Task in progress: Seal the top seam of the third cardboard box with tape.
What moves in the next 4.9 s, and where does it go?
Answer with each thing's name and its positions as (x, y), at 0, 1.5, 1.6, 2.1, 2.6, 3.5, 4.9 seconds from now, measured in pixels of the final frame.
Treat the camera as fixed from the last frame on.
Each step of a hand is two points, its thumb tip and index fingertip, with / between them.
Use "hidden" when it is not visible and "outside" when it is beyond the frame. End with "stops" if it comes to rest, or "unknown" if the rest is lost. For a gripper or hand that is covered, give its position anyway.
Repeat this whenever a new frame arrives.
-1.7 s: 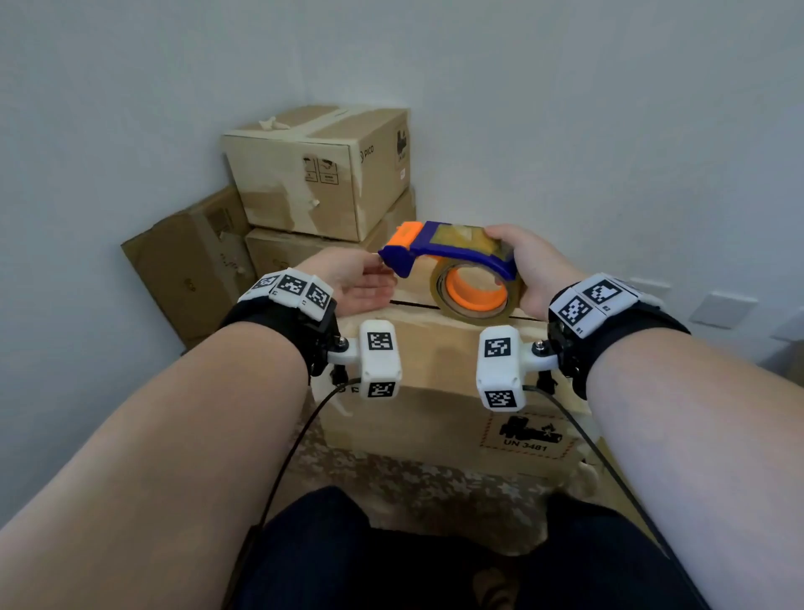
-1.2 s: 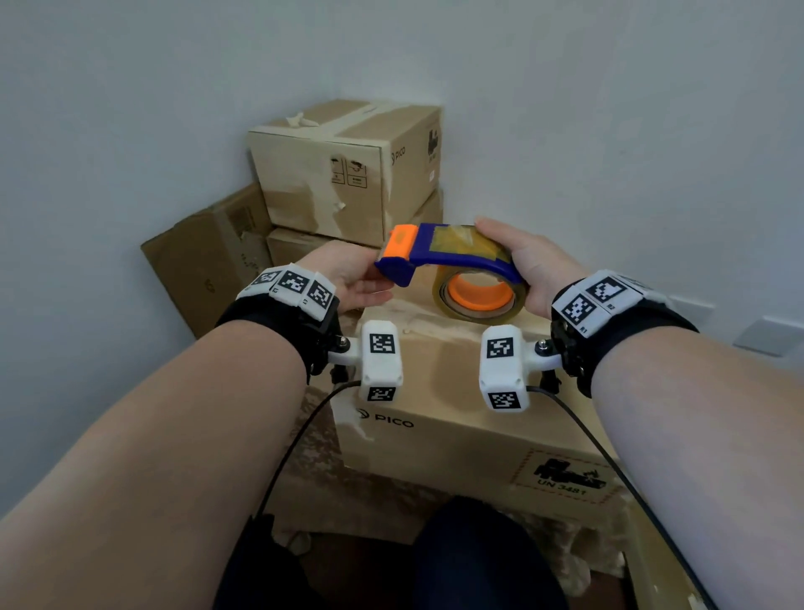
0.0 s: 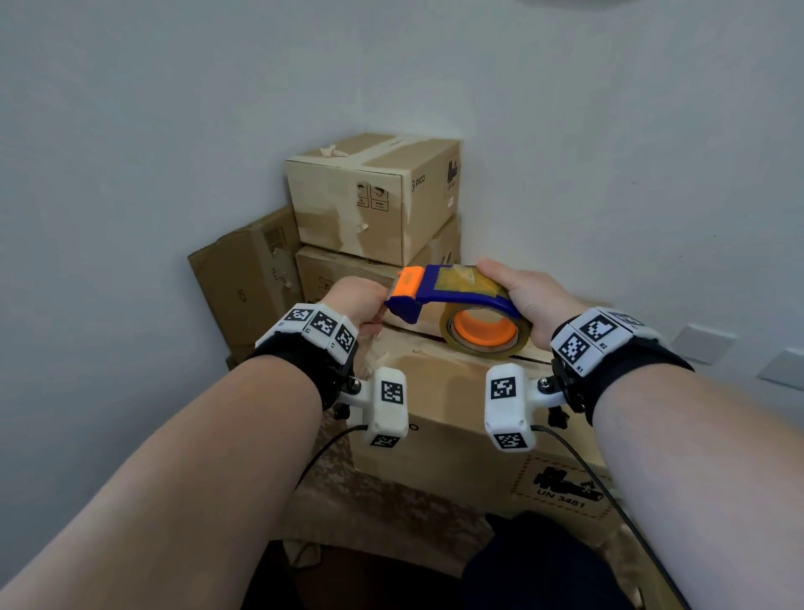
blue and orange tape dispenser: (469, 306) (521, 299) (504, 297) (492, 306) (576, 313) (661, 334) (585, 318)
cardboard box with worn flaps: (480, 421) (480, 421) (480, 421) (480, 421) (526, 415) (557, 369) (509, 362)
left hand: (382, 300)/(390, 300) (447, 365)/(428, 321) (450, 363)/(431, 321) (422, 346)/(410, 317) (432, 422)/(458, 329) (631, 436)/(579, 345) (502, 363)/(458, 310)
right hand: (471, 258)/(479, 290) (546, 254)/(536, 288) (528, 252)/(517, 282) (509, 270)/(505, 296) (608, 268)/(604, 298) (707, 292)/(688, 322) (616, 277)/(600, 302)

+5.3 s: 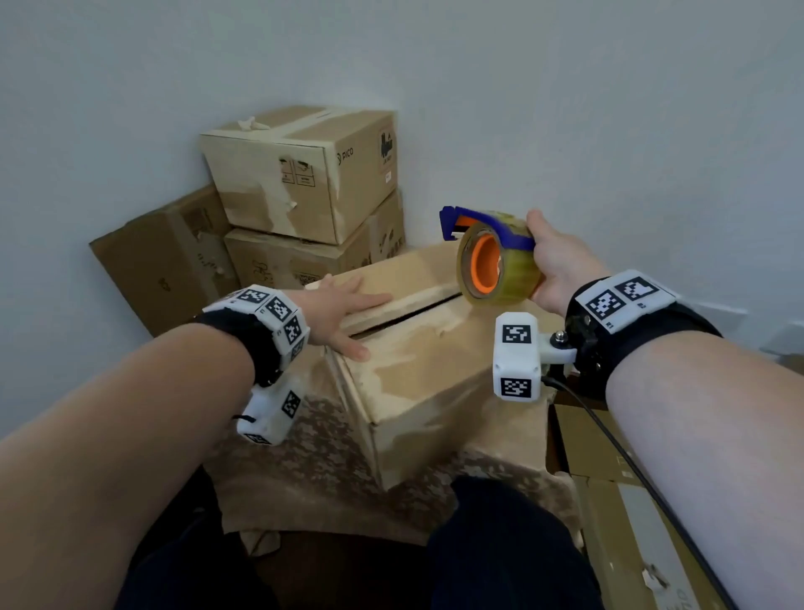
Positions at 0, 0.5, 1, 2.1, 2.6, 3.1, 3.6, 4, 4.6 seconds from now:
blue and orange tape dispenser: (491, 253) (439, 259) (414, 277) (418, 301) (436, 306) (430, 305) (410, 308) (400, 306) (393, 308)
cardboard box with worn flaps: (421, 352) (443, 378) (471, 383) stops
left hand: (372, 357)/(388, 294) (344, 347)/(365, 299) (356, 343)/(362, 300) (322, 295)/(328, 304) (325, 312)/(324, 317) (321, 321)/(317, 318) (319, 317)/(340, 337) (323, 303)/(352, 339) (357, 310)/(382, 327)
right hand: (521, 210)/(506, 240) (459, 214)/(447, 248) (428, 234)/(414, 262) (406, 258)/(419, 281) (412, 272)/(434, 288) (413, 271)/(431, 282) (404, 271)/(398, 277) (361, 288)/(385, 281) (359, 289)/(378, 285)

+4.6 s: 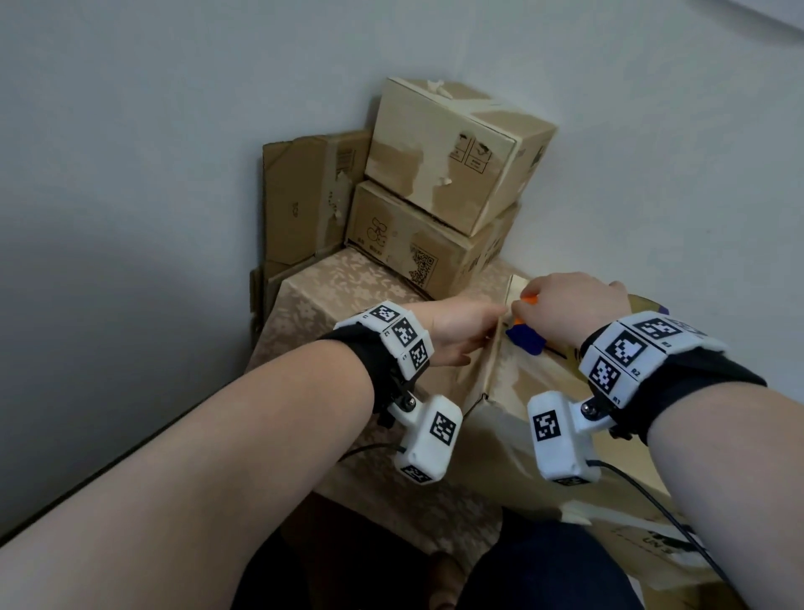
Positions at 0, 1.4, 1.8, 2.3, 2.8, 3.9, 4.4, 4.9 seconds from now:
blue and orange tape dispenser: (543, 327) (610, 391) (610, 405) (625, 414) (584, 410) (601, 424) (585, 416) (721, 471)
cardboard box with worn flaps: (572, 425) (583, 437) (587, 433) (571, 425) (551, 433) (528, 427) (526, 426) (530, 420)
left hand: (515, 316)/(521, 340) (514, 434)/(508, 346) (491, 365)/(501, 361) (642, 313)/(568, 324) (613, 296)/(561, 313) (615, 333)/(551, 311) (622, 320)/(587, 327) (644, 330)/(564, 318)
right hand: (521, 295)/(528, 297) (622, 357)/(612, 379) (629, 375)/(610, 392) (623, 379)/(621, 402) (589, 382)/(587, 407) (587, 396)/(621, 419) (586, 401)/(586, 411) (680, 429)/(761, 490)

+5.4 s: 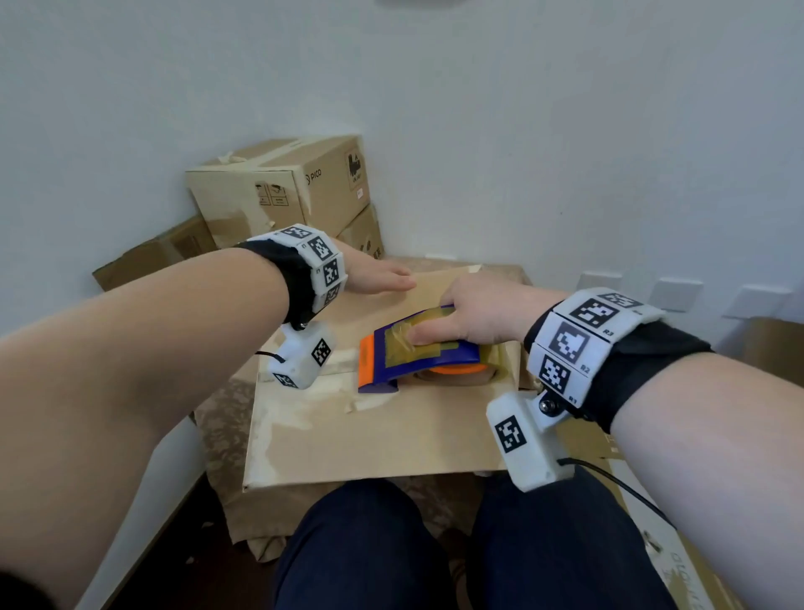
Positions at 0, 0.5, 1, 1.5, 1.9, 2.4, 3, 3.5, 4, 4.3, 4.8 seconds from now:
blue and orange tape dispenser: (430, 348) (410, 359) (409, 356) (455, 350) (544, 344) (537, 346) (509, 346) (556, 342) (559, 353) (527, 348) (506, 334)
cardboard box with worn flaps: (383, 380) (359, 386) (357, 385) (357, 381) (357, 376) (358, 376) (349, 382) (357, 383) (364, 377) (363, 379) (372, 373)
left hand: (409, 276)/(396, 270) (425, 268)/(417, 282) (434, 256)/(432, 278) (434, 254)/(427, 278) (452, 259)/(417, 278) (477, 279)/(446, 283) (450, 285)/(444, 274) (450, 297)/(444, 276) (452, 299)/(447, 276) (452, 300)/(448, 272) (450, 297)/(450, 267)
right hand: (402, 333)/(456, 333) (377, 346)/(430, 349) (396, 343)/(454, 342) (440, 332)/(476, 344) (526, 327)/(558, 336) (517, 327)/(553, 338) (492, 327)/(524, 336) (553, 318)/(582, 338) (544, 334)/(585, 346) (497, 323)/(550, 330) (477, 302)/(511, 299)

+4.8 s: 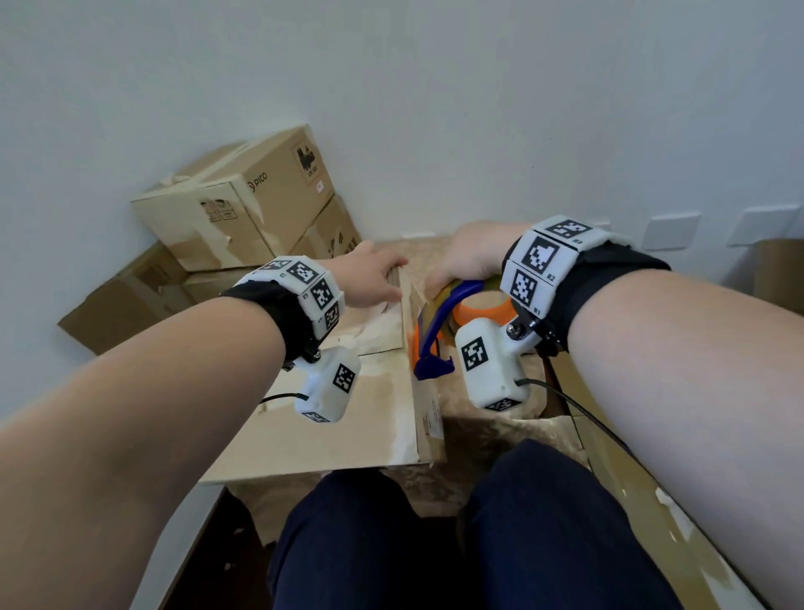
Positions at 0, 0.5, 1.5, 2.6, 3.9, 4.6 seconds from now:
blue and orange tape dispenser: (462, 322) (455, 326) (335, 266) (350, 249) stops
cardboard box with worn flaps: (342, 380) (331, 375) (342, 364) (377, 353) stops
left hand: (402, 290)/(403, 256) (389, 308)/(394, 257) (253, 427)/(253, 328) (332, 311)/(328, 309) (238, 306)/(273, 329) (200, 316)/(245, 335)
right hand: (424, 294)/(458, 285) (419, 297)/(440, 290) (351, 261)/(355, 262) (342, 326)/(343, 304) (352, 321)/(394, 286) (233, 364)/(258, 326)

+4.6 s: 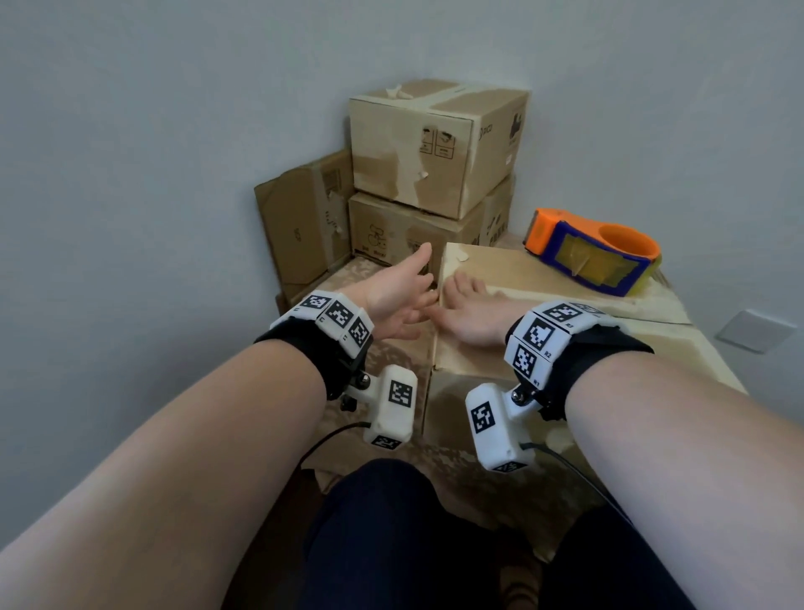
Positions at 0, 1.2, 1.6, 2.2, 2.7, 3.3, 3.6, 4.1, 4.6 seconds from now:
cardboard box with worn flaps: (565, 365) (565, 365) (565, 365) (565, 365) (557, 344) (592, 328) (589, 320) stops
left hand: (428, 245)/(433, 280) (599, 349)/(557, 293) (629, 367)/(572, 297) (570, 327)/(522, 287) (511, 309)/(474, 316) (533, 305)/(535, 273) (538, 328)/(530, 278) (545, 338)/(541, 299) (554, 341)/(541, 290)
right hand: (429, 305)/(450, 277) (636, 330)/(660, 307) (657, 336)/(684, 303) (649, 331)/(660, 312) (662, 352)/(625, 320) (566, 338)/(592, 306) (571, 332)/(589, 298) (552, 334)/(583, 295) (543, 352)/(584, 301)

